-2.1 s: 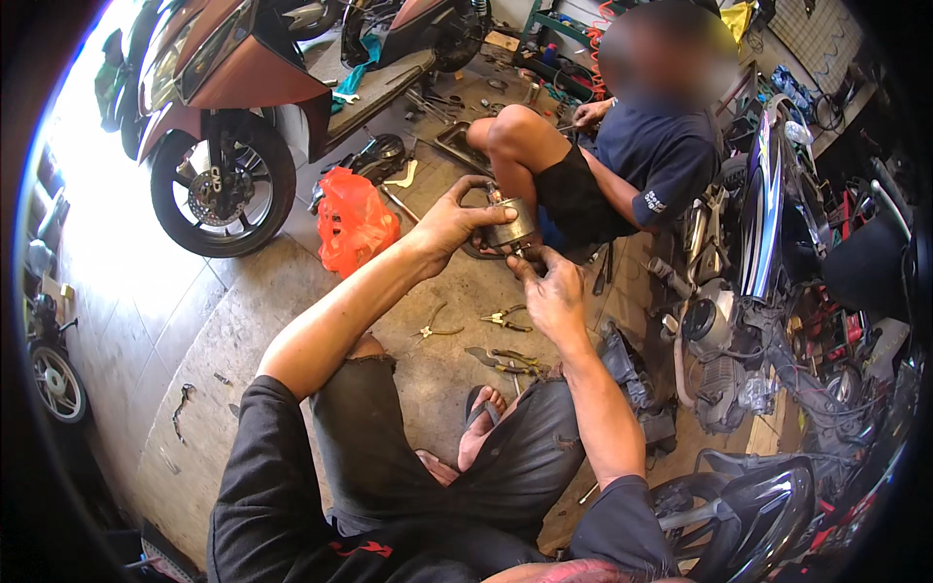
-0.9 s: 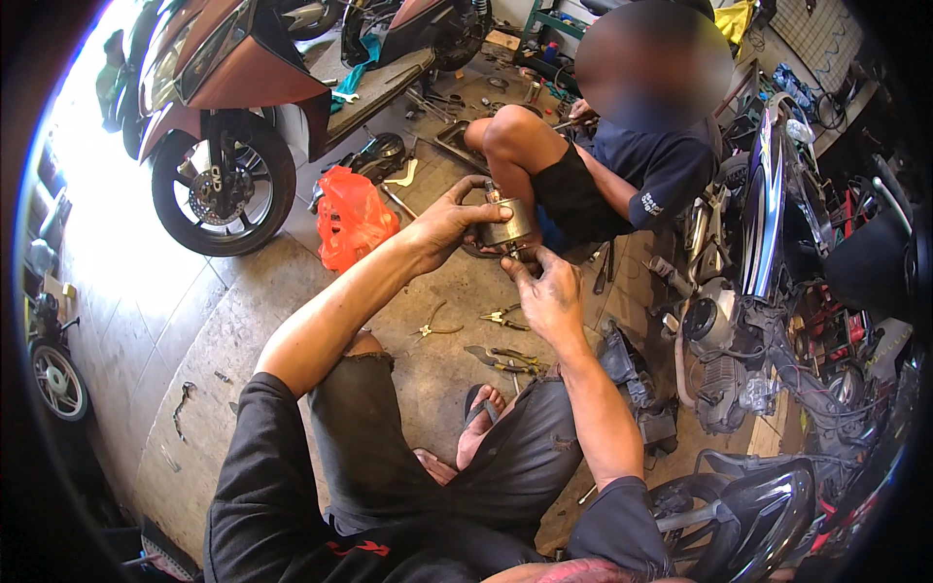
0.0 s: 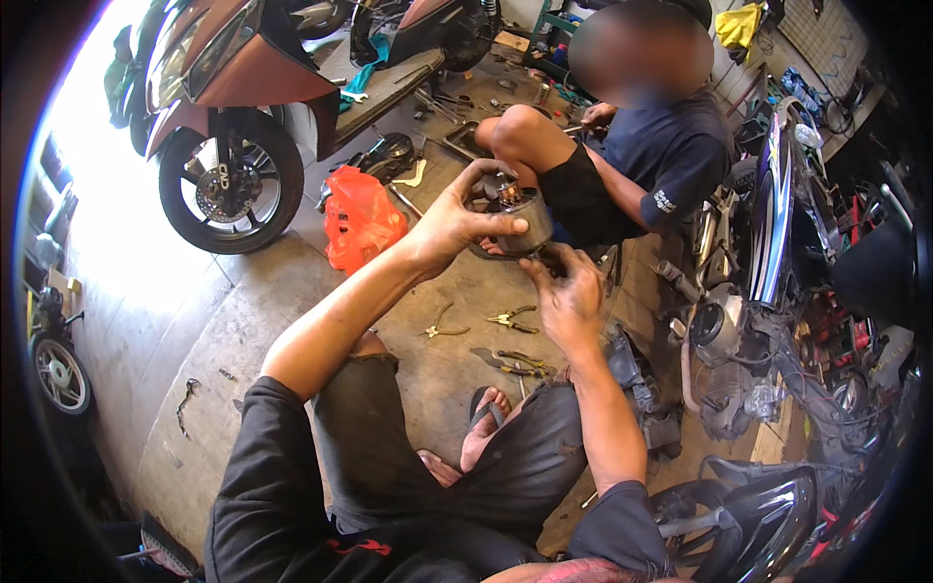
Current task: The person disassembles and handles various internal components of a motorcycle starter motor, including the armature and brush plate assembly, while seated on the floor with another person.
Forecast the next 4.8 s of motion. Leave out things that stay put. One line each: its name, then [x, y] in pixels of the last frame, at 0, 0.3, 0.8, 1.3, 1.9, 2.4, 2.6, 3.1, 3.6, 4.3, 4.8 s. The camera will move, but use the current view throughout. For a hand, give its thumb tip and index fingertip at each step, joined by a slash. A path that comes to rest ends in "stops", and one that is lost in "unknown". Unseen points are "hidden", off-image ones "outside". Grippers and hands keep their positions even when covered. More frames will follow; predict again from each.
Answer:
cylindrical metal starter motor housing with armature: [518, 222] [525, 236] [522, 260] [531, 272] [537, 276] stops
left hand: [526, 227]/[511, 176] [515, 289]/[502, 182] [507, 322]/[500, 231] [519, 322]/[518, 246] [528, 322]/[534, 244] [531, 321]/[519, 227] [531, 323]/[515, 231] [528, 327]/[522, 245] [528, 326]/[529, 246] [530, 325]/[526, 244] [528, 327]/[532, 253]
right hand: [528, 262]/[540, 251] [546, 269]/[558, 250] [547, 270]/[565, 255] [546, 269]/[556, 250] [529, 268]/[537, 245] [529, 277]/[540, 244] [522, 278]/[534, 246] [523, 276]/[535, 246] [522, 278]/[535, 246] [526, 276]/[539, 249] [531, 273]/[539, 243]

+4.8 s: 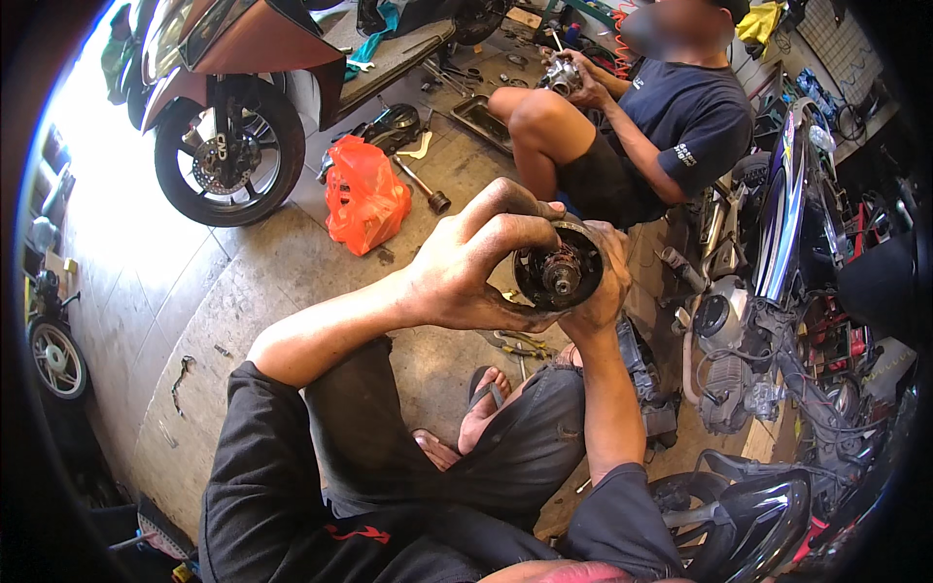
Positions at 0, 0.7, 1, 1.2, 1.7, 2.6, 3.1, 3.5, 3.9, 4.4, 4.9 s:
cylindrical metal starter motor housing with armature: [557, 265] [552, 235] [555, 232] [558, 235] [562, 237] [533, 202] [536, 208] [527, 200] [523, 197] [521, 196] [510, 183]
left hand: [547, 312]/[561, 233] [542, 294]/[541, 209] [546, 291]/[539, 210] [547, 295]/[542, 214] [544, 295]/[530, 202] [506, 191]/[507, 155] [504, 187]/[527, 180] [491, 177]/[524, 181] [489, 179]/[521, 171] [489, 183]/[498, 164] [480, 169]/[494, 151]
right hand: [547, 254]/[558, 222] [575, 243]/[589, 226] [581, 242]/[593, 225] [585, 243]/[596, 225] [591, 242]/[606, 225] [562, 260]/[596, 237] [549, 249]/[581, 226] [543, 248]/[597, 206] [532, 245]/[589, 200] [531, 245]/[588, 202] [550, 245]/[606, 212]

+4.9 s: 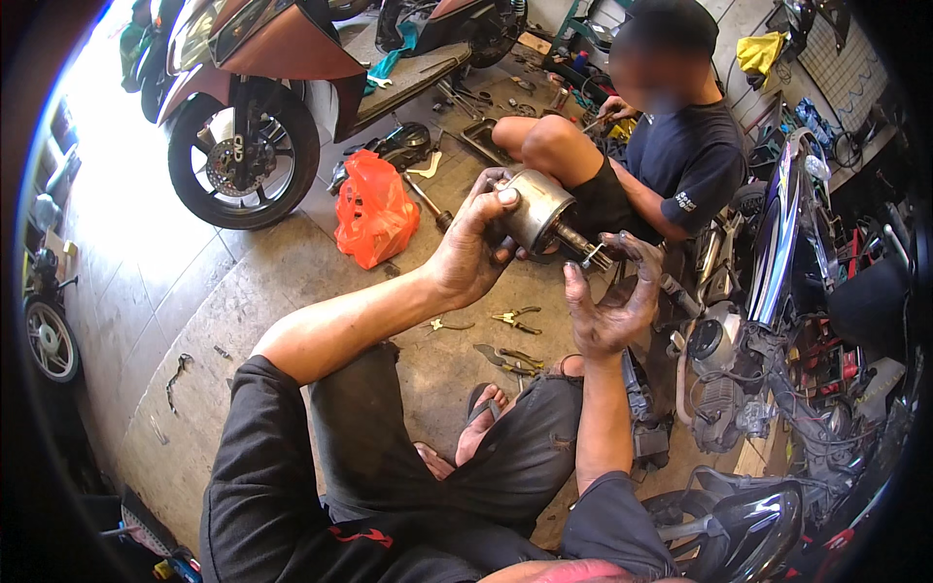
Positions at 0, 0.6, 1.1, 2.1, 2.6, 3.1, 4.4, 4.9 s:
cylindrical metal starter motor housing with armature: [534, 208] [540, 214] [548, 226] [551, 230] [537, 210] [543, 218] [526, 202] [535, 224]
left hand: [509, 194]/[519, 178] [516, 202]/[515, 173] [528, 215]/[521, 193] [530, 219]/[524, 195] [513, 198]/[514, 180] [515, 202]/[519, 183] [506, 196]/[500, 154] [549, 267]/[497, 149]
right hand: [566, 266]/[618, 238] [555, 266]/[601, 232] [555, 265]/[608, 230] [552, 272]/[613, 238] [572, 266]/[643, 243] [552, 263]/[652, 231] [568, 258]/[627, 225] [559, 255]/[577, 233]

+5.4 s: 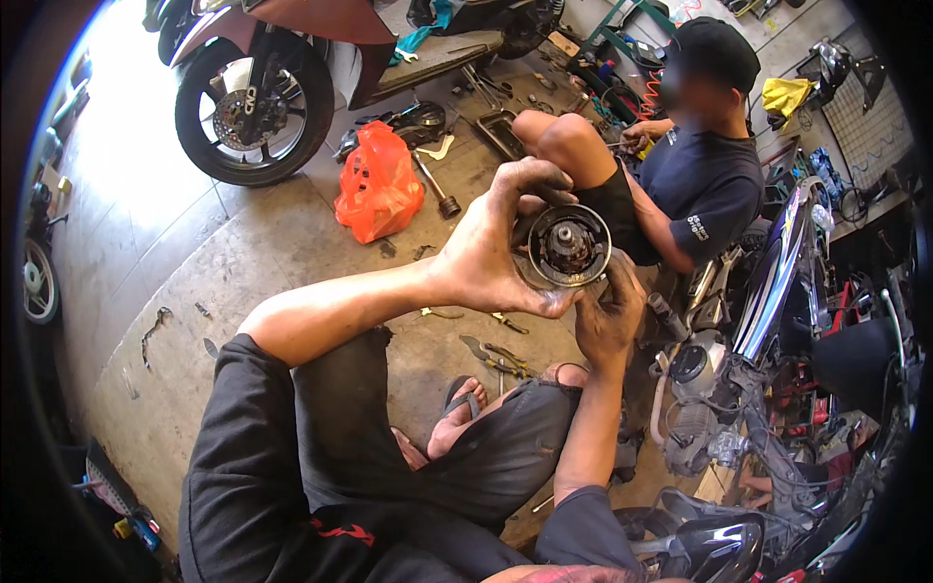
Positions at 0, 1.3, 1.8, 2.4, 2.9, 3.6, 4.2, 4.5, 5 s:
cylindrical metal starter motor housing with armature: [569, 245] [592, 306] [605, 221] [589, 228] [590, 245] [595, 266] [587, 264] stops
left hand: [571, 306]/[556, 175] [574, 350]/[620, 257] [613, 271]/[597, 184] [603, 282]/[585, 188] [590, 302]/[594, 201] [592, 322]/[592, 219] [591, 321]/[581, 219] [588, 327]/[585, 221] [587, 329]/[587, 217]
right hand: [568, 276]/[586, 251] [574, 289]/[618, 270] [603, 252]/[616, 233] [592, 256]/[604, 238] [589, 268]/[589, 253] [589, 282]/[588, 261] stops

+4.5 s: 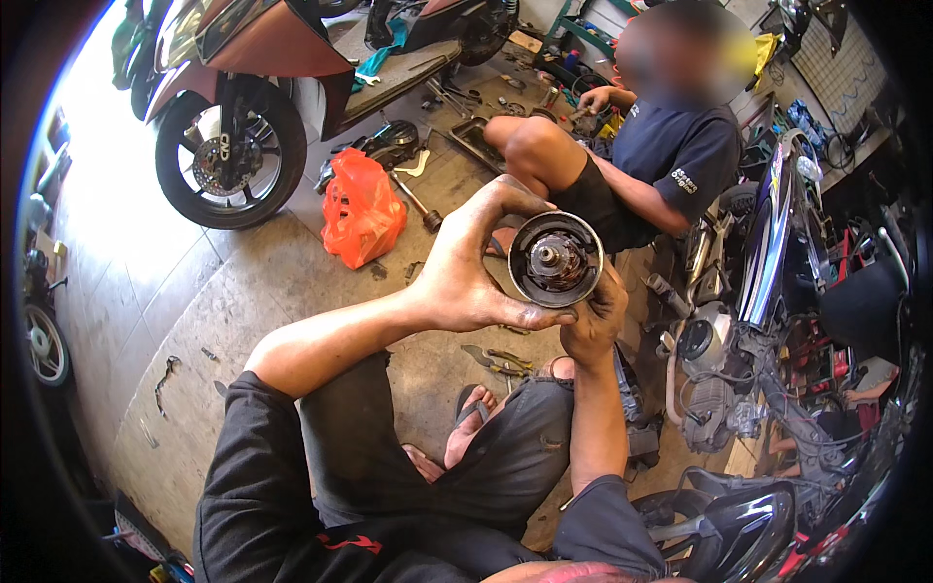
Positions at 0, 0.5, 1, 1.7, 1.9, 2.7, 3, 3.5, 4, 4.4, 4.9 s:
cylindrical metal starter motor housing with armature: [555, 259] [554, 259] [549, 262] [549, 269] [547, 266] [534, 252] [539, 257] [545, 259] [556, 284] [564, 295] [563, 299]
left hand: [560, 320]/[543, 214] [558, 322]/[544, 210] [540, 323]/[529, 209] [555, 337]/[541, 216] [545, 331]/[535, 216] [565, 319]/[530, 205] [570, 323]/[530, 201] [578, 323]/[537, 205] [574, 359]/[546, 226] [574, 370]/[553, 229] [569, 374]/[546, 244]
right hand: [557, 276]/[556, 254] [556, 280]/[555, 258] [557, 279]/[562, 251] [558, 283]/[562, 257] [557, 285]/[560, 260] [555, 283]/[537, 255] [567, 296]/[539, 245] [542, 287]/[537, 241] [538, 303]/[534, 254] [553, 301]/[530, 256] [569, 288]/[526, 261]

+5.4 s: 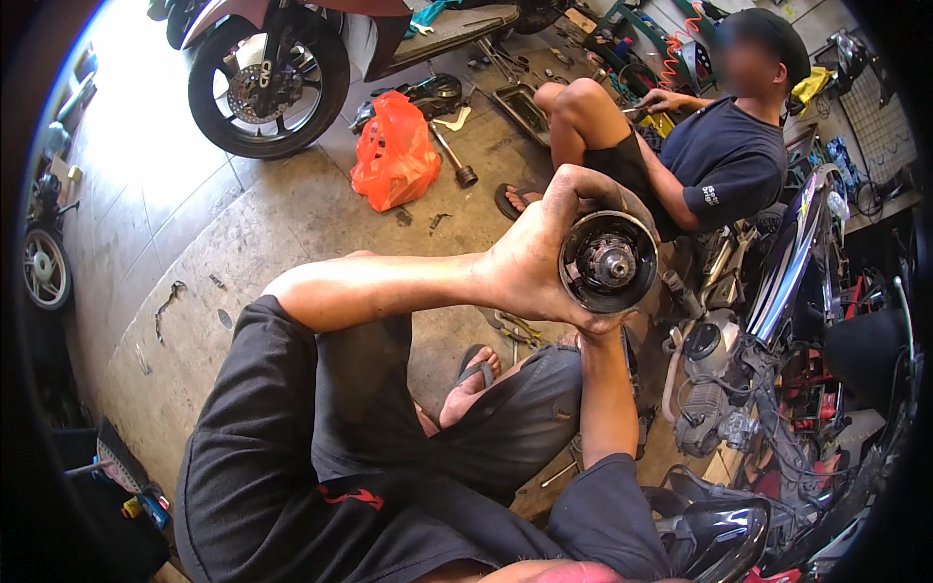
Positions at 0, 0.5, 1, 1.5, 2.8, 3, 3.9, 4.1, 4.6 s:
cylindrical metal starter motor housing with armature: [608, 262] [593, 280] [591, 267] [583, 286] [580, 240] [571, 212] [553, 174] [564, 177] [572, 187]
left hand: [611, 330]/[613, 202] [597, 342]/[607, 217] [604, 322]/[611, 204] [598, 338]/[612, 233] [606, 299]/[588, 177] [605, 275]/[577, 159] [565, 164]/[581, 151] [593, 180]/[586, 146] [595, 258]/[582, 140]
right hand: [574, 276]/[581, 227] [567, 278]/[572, 230] [577, 274]/[574, 212] [589, 246]/[571, 205] [591, 268]/[592, 212] [591, 267]/[592, 214] [550, 226]/[586, 209] [558, 221]/[587, 206] [559, 230]/[585, 203]

